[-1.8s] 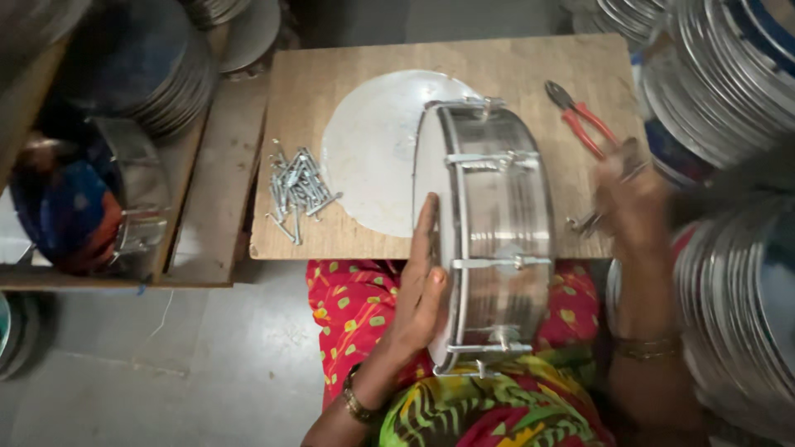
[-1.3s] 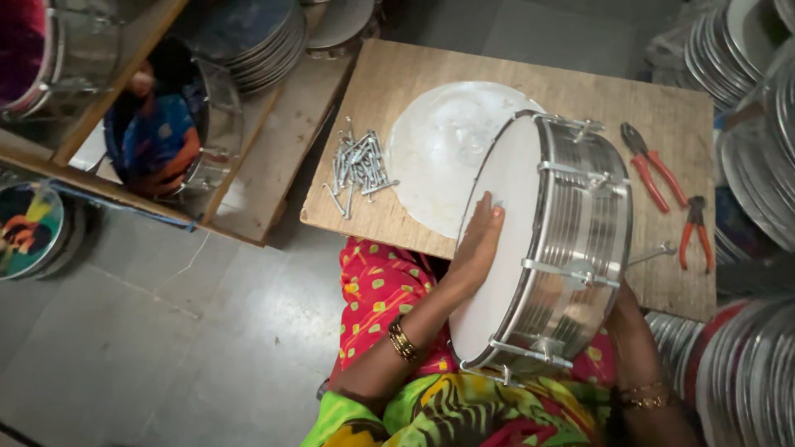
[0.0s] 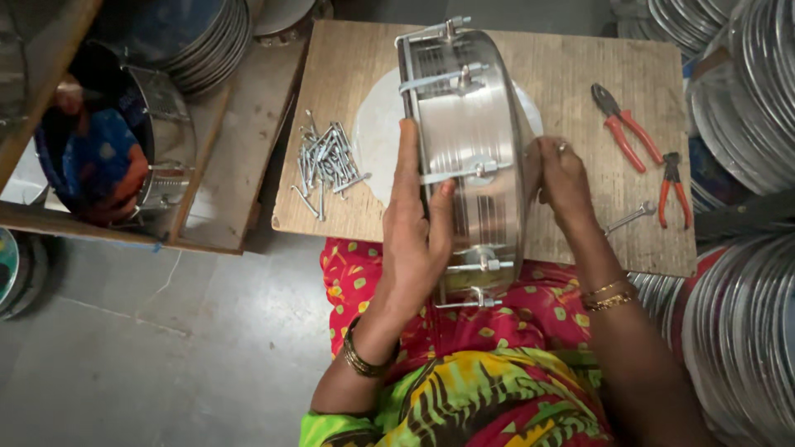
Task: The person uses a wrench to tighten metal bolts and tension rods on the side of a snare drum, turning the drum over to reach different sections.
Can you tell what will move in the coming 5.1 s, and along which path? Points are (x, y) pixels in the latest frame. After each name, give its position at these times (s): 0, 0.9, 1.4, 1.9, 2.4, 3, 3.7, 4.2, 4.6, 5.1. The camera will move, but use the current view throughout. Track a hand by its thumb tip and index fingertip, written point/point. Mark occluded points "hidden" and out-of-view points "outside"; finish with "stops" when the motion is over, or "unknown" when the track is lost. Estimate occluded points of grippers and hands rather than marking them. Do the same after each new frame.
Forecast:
chrome snare drum: (466, 168) (461, 139) (461, 133) (458, 164) (473, 184) (492, 180) stops
large steel open-ended wrench: hidden (536, 281) (558, 240) (614, 256) (561, 264) (560, 177) (574, 198) (570, 295) (551, 179) (578, 289)
left hand: (444, 181)/(407, 123) (439, 164)/(438, 136) (439, 154)/(441, 123) (442, 197)/(394, 158) (450, 236)/(415, 213) (473, 242)/(439, 193) (476, 264)/(443, 207) (472, 260)/(438, 204) (476, 264)/(444, 207) (477, 266)/(446, 207)
right hand: (549, 139)/(537, 146) (531, 296)/(562, 297) (542, 236)/(555, 215) (622, 270)/(656, 226) (561, 291)/(591, 268) (559, 157)/(556, 122) (565, 166)/(564, 119) (570, 304)/(603, 316) (550, 140)/(539, 100) (582, 304)/(620, 318)

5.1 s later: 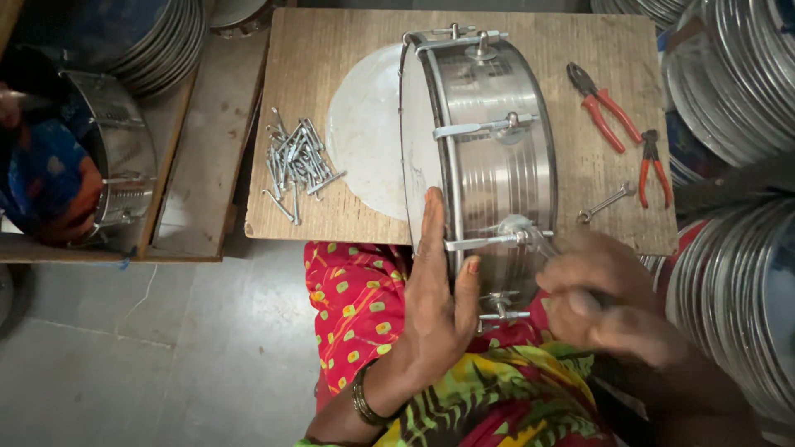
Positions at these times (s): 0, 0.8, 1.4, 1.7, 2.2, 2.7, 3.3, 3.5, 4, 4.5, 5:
large steel open-ended wrench: (574, 279) (586, 257) (621, 220) (596, 273) (631, 235) (640, 281) (545, 181) (630, 203) (592, 233) (599, 249) (570, 194)
right hand: (577, 294)/(620, 308) (571, 245)/(595, 224) (615, 199)/(649, 152) (582, 261)/(620, 249) (590, 226)/(602, 190) (595, 304)/(588, 279) (532, 159)/(517, 118) (609, 182)/(652, 127) (597, 219)/(622, 182) (592, 236)/(587, 240) (559, 172)/(560, 129)

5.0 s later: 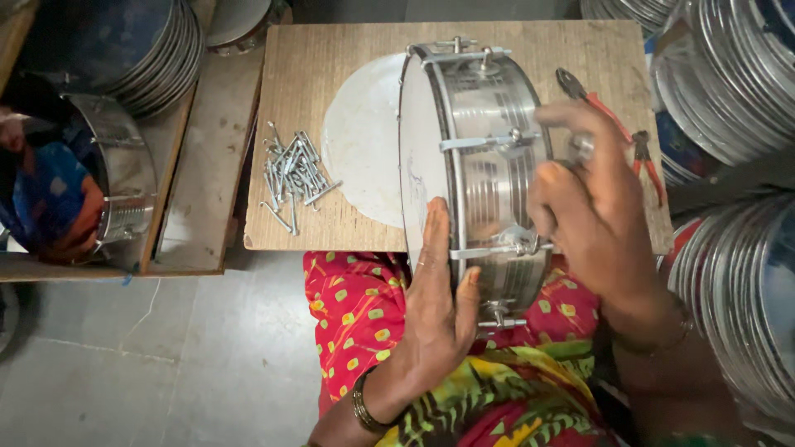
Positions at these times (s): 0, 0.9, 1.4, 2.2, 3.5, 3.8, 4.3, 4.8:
chrome snare drum: (476, 184) (472, 183) (469, 216) (473, 214) (473, 218) (477, 214) stops
large steel open-ended wrench: (559, 192) (575, 214) (541, 307) (599, 277) (582, 196) (566, 276) (595, 212) (540, 191)
left hand: (470, 272)/(436, 214) (463, 257)/(426, 201) (464, 240)/(410, 177) (457, 284)/(421, 222) (456, 288)/(428, 247) (462, 291)/(434, 250) stops
right hand: (547, 172)/(547, 130) (566, 204)/(591, 170) (524, 298)/(532, 298) (601, 295)/(654, 291) (582, 177)/(596, 129) (572, 295)/(604, 288) (592, 207)/(620, 149) (536, 161)/(520, 122)

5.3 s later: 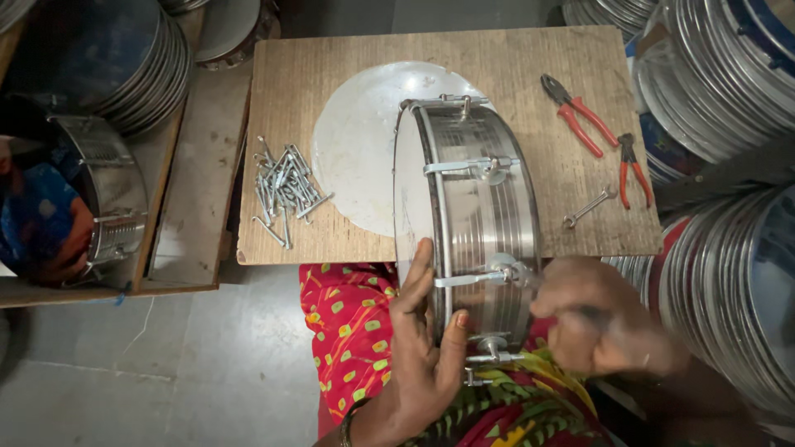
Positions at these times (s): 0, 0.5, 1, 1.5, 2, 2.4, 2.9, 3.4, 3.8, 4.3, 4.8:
large steel open-ended wrench: (574, 308) (618, 268) (570, 232) (567, 302) (536, 203) (566, 289) (569, 221) (595, 243) (584, 278) (607, 252) (547, 218)
right hand: (569, 308)/(633, 324) (607, 272)/(620, 234) (558, 219)/(573, 164) (568, 303)/(641, 298) (531, 180)/(538, 105) (564, 277)/(611, 250) (553, 211)/(578, 139) (584, 239)/(637, 168) (570, 278)/(631, 231) (597, 267)/(608, 200) (543, 211)/(542, 149)

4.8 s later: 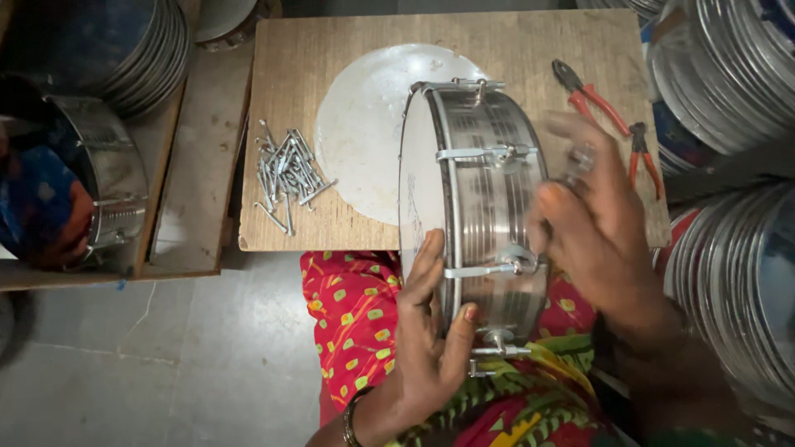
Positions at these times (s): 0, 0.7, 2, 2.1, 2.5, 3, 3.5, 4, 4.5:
chrome snare drum: (475, 221) (474, 223) (474, 230) (473, 227) (474, 218) (468, 229) (487, 262) (481, 287) (463, 264)
large steel open-ended wrench: (556, 205) (572, 242) (617, 242) (620, 270) (587, 296) (565, 214) (601, 244) (652, 241) (573, 235)
left hand: (466, 307)/(438, 263) (465, 307)/(436, 264) (462, 309)/(431, 266) (461, 309)/(431, 264) (464, 311)/(436, 266) (458, 298)/(428, 247) (468, 218)/(444, 156) (451, 282)/(431, 217) (441, 292)/(416, 217)
right hand: (553, 198)/(553, 133) (573, 234)/(609, 181) (609, 235)/(663, 172) (610, 271)/(689, 229) (582, 298)/(645, 297) (558, 206)/(587, 145) (592, 233)/(641, 166) (663, 237)/(754, 173) (568, 237)/(621, 204)

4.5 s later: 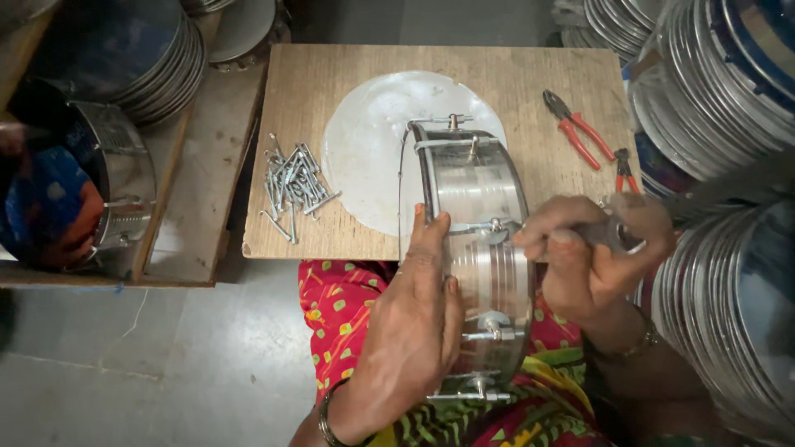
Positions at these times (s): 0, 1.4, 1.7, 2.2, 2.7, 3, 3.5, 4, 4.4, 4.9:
chrome snare drum: (470, 258) (407, 246) (466, 243) (457, 215) (480, 212) (489, 214) (489, 211) (490, 218) stops
large steel open-ended wrench: (571, 233) hidden hidden (609, 169) (590, 277) (576, 306) (642, 252) (569, 222) (613, 302) (566, 216)
left hand: (448, 286)/(428, 212) (348, 325)/(316, 269) (424, 323)/(401, 273) (433, 273)/(389, 219) (468, 286)/(433, 235) (471, 290)/(446, 256) (465, 297)/(441, 263) (474, 302)/(450, 269) (468, 298)/(445, 263) (474, 301)/(452, 266)
right hand: (567, 237)/(614, 204) (456, 207)/(447, 216) (506, 211)/(495, 211) (617, 146)/(635, 112) (602, 303)/(617, 304) (588, 318)/(616, 322) (630, 251)/(707, 197) (566, 200)/(569, 143) (597, 294)/(681, 272) (561, 200)/(556, 135)

